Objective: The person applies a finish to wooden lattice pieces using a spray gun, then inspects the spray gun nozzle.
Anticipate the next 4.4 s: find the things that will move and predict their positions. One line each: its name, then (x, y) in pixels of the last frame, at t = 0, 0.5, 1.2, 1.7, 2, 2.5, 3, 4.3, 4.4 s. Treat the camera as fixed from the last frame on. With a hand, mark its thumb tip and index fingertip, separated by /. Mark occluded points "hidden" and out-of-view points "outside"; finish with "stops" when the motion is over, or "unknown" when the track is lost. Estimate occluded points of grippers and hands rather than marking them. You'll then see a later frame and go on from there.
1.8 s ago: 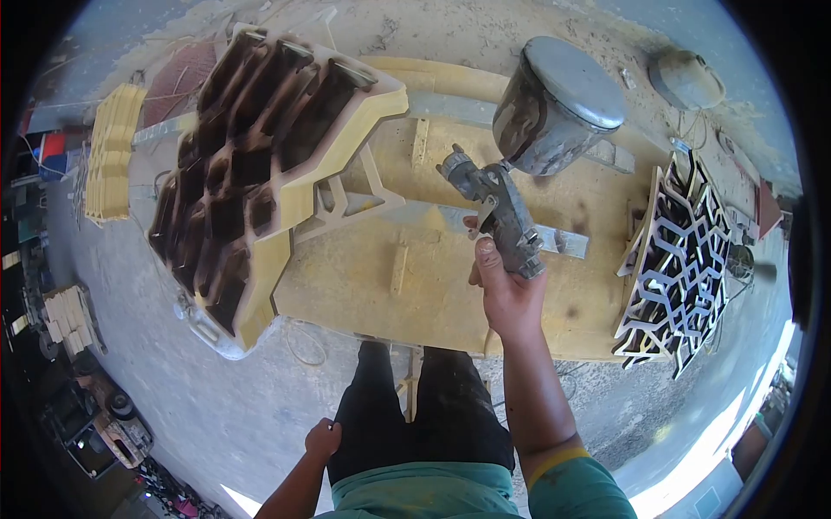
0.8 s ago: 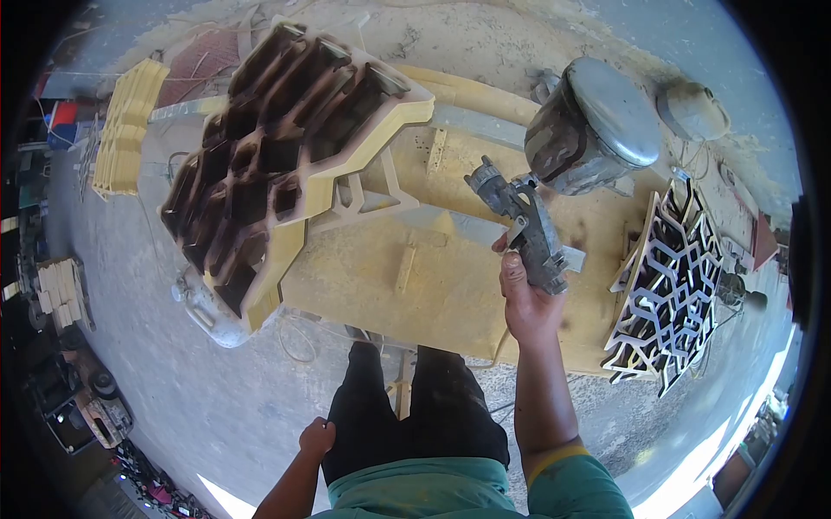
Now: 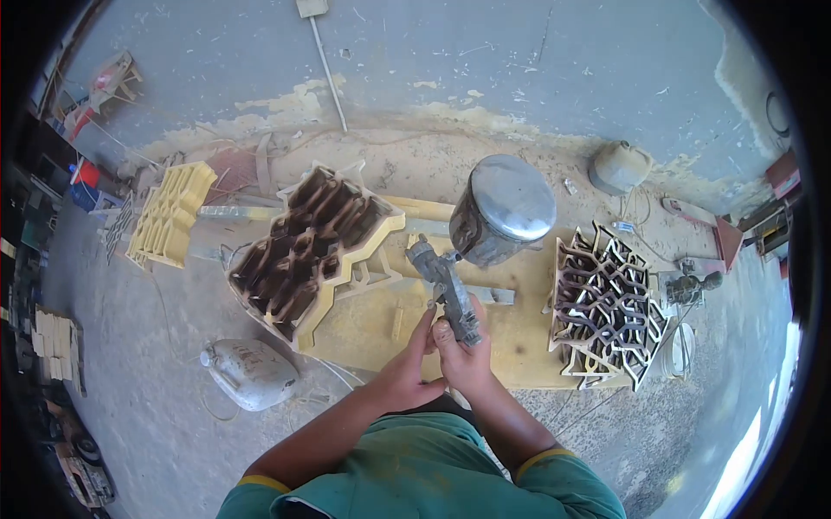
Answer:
metal spray gun with paint cup: (461, 259) (371, 334) (229, 329) (209, 416) (235, 423) (245, 423) (240, 408) (247, 415) (245, 413)
left hand: (448, 382)/(432, 313) (343, 439)/(319, 354) (237, 403)/(225, 364) (248, 453)/(221, 391) (270, 454)/(248, 405) (281, 458)/(256, 401) (271, 450)/(245, 387) (281, 447)/(250, 385) (279, 445)/(246, 383)
right hand: (436, 328)/(447, 290) (318, 402)/(353, 357) (234, 469)/(231, 458) (185, 464)/(202, 481) (203, 469)/(221, 487) (208, 470)/(228, 491) (213, 466)/(235, 488) (217, 461)/(240, 489) (218, 459)/(243, 487)

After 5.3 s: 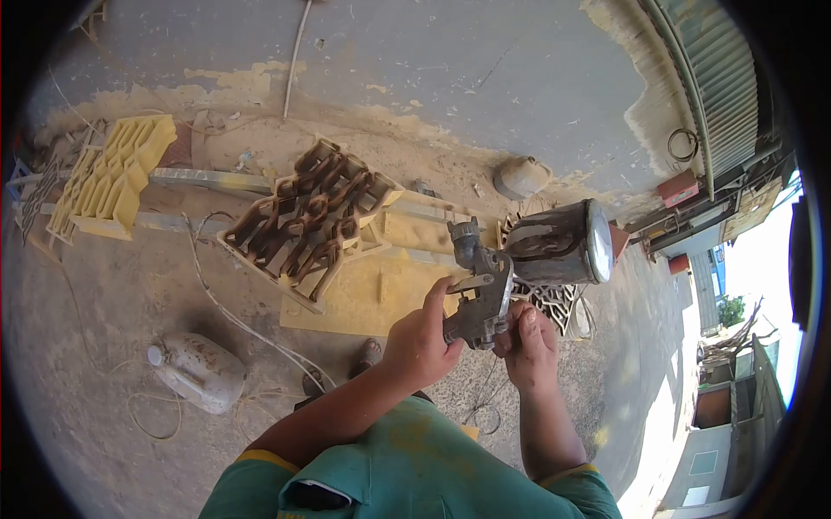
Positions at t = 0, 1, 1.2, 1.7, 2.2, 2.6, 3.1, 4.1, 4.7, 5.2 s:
metal spray gun with paint cup: (504, 269) (541, 272) (550, 279) (544, 284) (547, 295) (542, 292) (540, 287) (523, 252) stops
left hand: (456, 340)/(446, 278) (503, 324)/(503, 278) (515, 327)/(516, 279) (508, 325)/(509, 287) (510, 334)/(509, 298) (504, 334)/(503, 297) (507, 329)/(507, 289) (485, 320)/(475, 273) stops
right hand: (519, 324)/(510, 326) (479, 332)/(466, 320) (484, 329)/(468, 318) (472, 339)/(451, 327) (471, 338)/(450, 331) (478, 341)/(452, 331) (475, 341)/(457, 333) (529, 302)/(537, 311) (533, 300)/(545, 305) (532, 301)/(544, 308)

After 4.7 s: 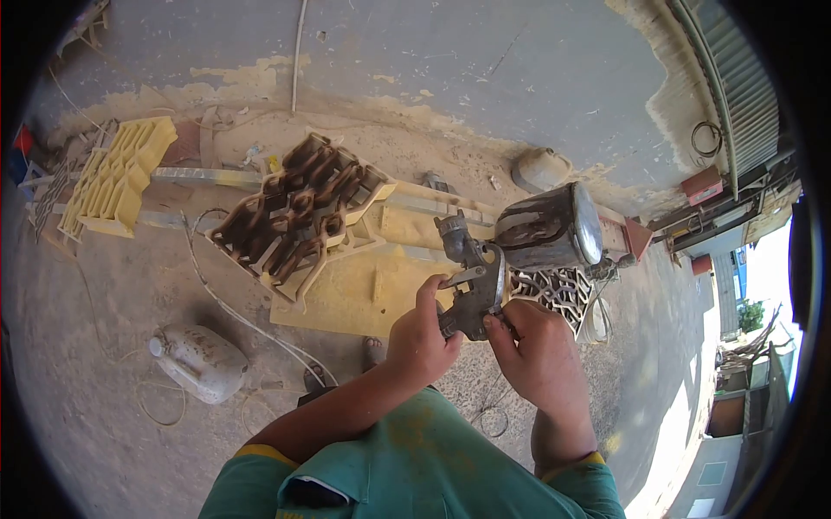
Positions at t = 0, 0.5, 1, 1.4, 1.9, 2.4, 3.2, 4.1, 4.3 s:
right hand: (496, 323)/(513, 330) (491, 326)/(509, 335) (493, 320)/(503, 338) (478, 337)/(492, 344) (471, 343)/(490, 351) (476, 344)/(492, 356) (473, 341)/(495, 352) (493, 322)/(508, 328) (493, 318)/(505, 327)

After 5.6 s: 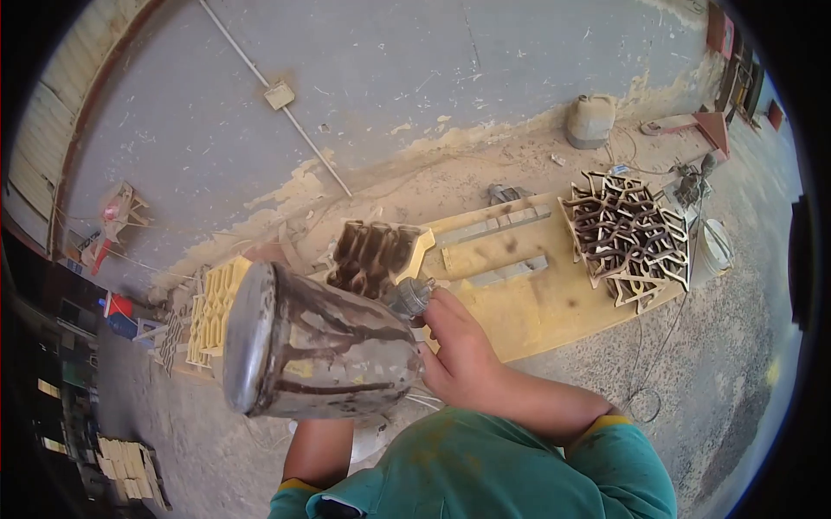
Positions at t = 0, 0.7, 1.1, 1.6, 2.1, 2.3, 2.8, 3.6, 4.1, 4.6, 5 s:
metal spray gun with paint cup: (364, 337) (324, 342) (403, 279) (314, 333) (255, 390) (269, 402) (251, 450) outside outside outside outside
air hose with orange coupling: hidden hidden hidden (368, 388) (373, 401) (353, 425) (311, 471) outside outside outside outside
left hand: (362, 368)/(404, 318) (381, 352)/(404, 298) (416, 337)/(391, 297) (344, 374)/(333, 339) (295, 395)/(312, 368) (297, 415)/(318, 361) (274, 472)/(268, 438) outside outside outside outside
right hand: (412, 346)/(418, 326) (403, 364)/(411, 321) (382, 365)/(393, 297) (373, 410)/(348, 350) (373, 415)/(336, 352) (380, 412)/(339, 348) (406, 391)/(377, 362) unknown

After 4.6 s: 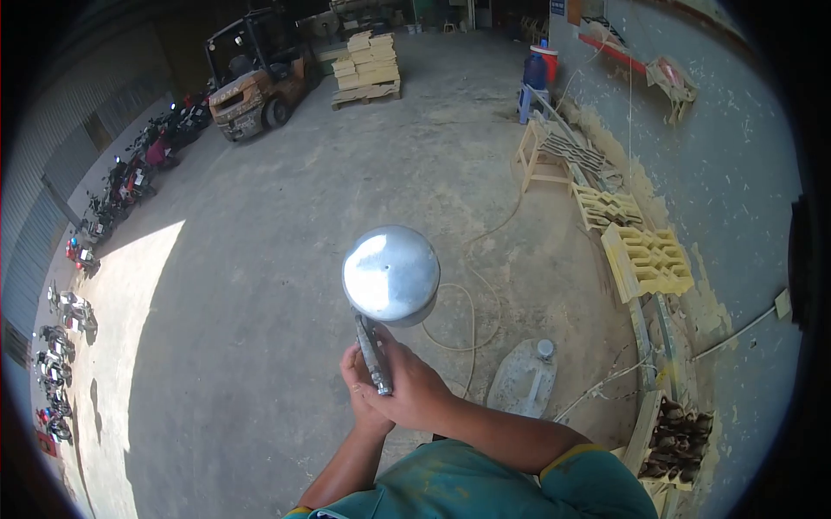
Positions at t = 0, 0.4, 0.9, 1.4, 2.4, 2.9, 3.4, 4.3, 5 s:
metal spray gun with paint cup: (379, 315) (438, 216) (440, 180) (426, 159) (559, 279) (538, 228) (512, 191) (501, 187) (507, 208)
air hose with orange coupling: (364, 408) (379, 320) (394, 237) (395, 249) (457, 343) (441, 331) (435, 299) (429, 292) (444, 315)
left hand: (389, 370)/(356, 342) (445, 276)/(416, 243) (391, 240)/(399, 218) (392, 255)/(395, 261) (459, 355)/(471, 348) (442, 345)/(446, 340) (436, 314)/(445, 311) (424, 307)/(426, 302) (437, 325)/(438, 321)
right hand: (366, 388)/(384, 327) (426, 262)/(434, 230) (418, 209)/(417, 212) (394, 189)/(401, 184) (484, 293)/(493, 281) (468, 256)/(492, 237) (443, 226)/(481, 203) (433, 222)/(457, 205) (455, 237)/(480, 230)

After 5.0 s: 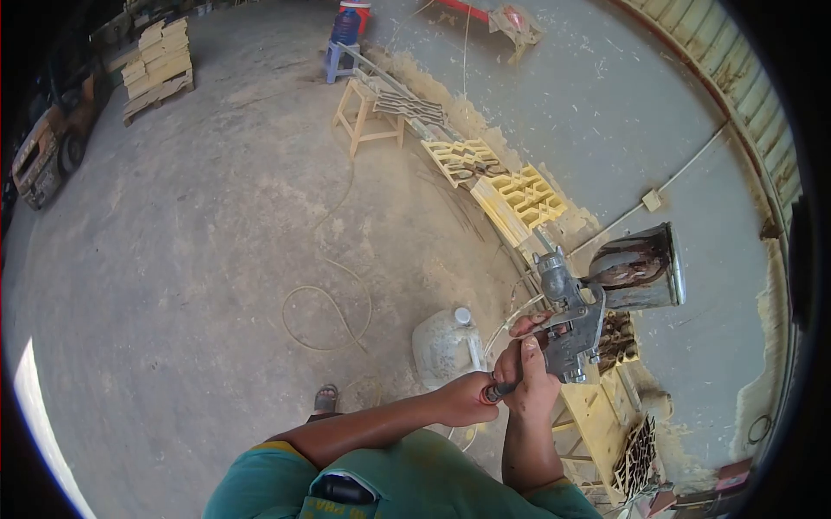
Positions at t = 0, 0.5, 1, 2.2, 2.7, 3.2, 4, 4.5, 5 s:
metal spray gun with paint cup: (584, 296) (576, 298) (551, 296) (588, 329) (581, 326) (546, 331) (559, 348) (553, 322) (569, 323)
air hose with orange coupling: (487, 396) (488, 396) (466, 393) hidden hidden (512, 440) (519, 450) (554, 442) (555, 444)
left hand: (489, 409)/(487, 405) (493, 405)/(495, 393) (469, 407)/(470, 394) (571, 384)/(587, 381) (563, 385)/(582, 384) (534, 389)/(551, 388) (545, 404)/(563, 401) (549, 403)/(572, 399) (543, 403)/(569, 392)
right hand: (527, 342)/(536, 316) (543, 344)/(532, 326) (499, 333)/(521, 311) (540, 371)/(562, 348) (537, 376)/(555, 354) (492, 384)/(517, 353) (506, 397)/(527, 367) (523, 386)/(541, 355) (521, 380)/(541, 349)

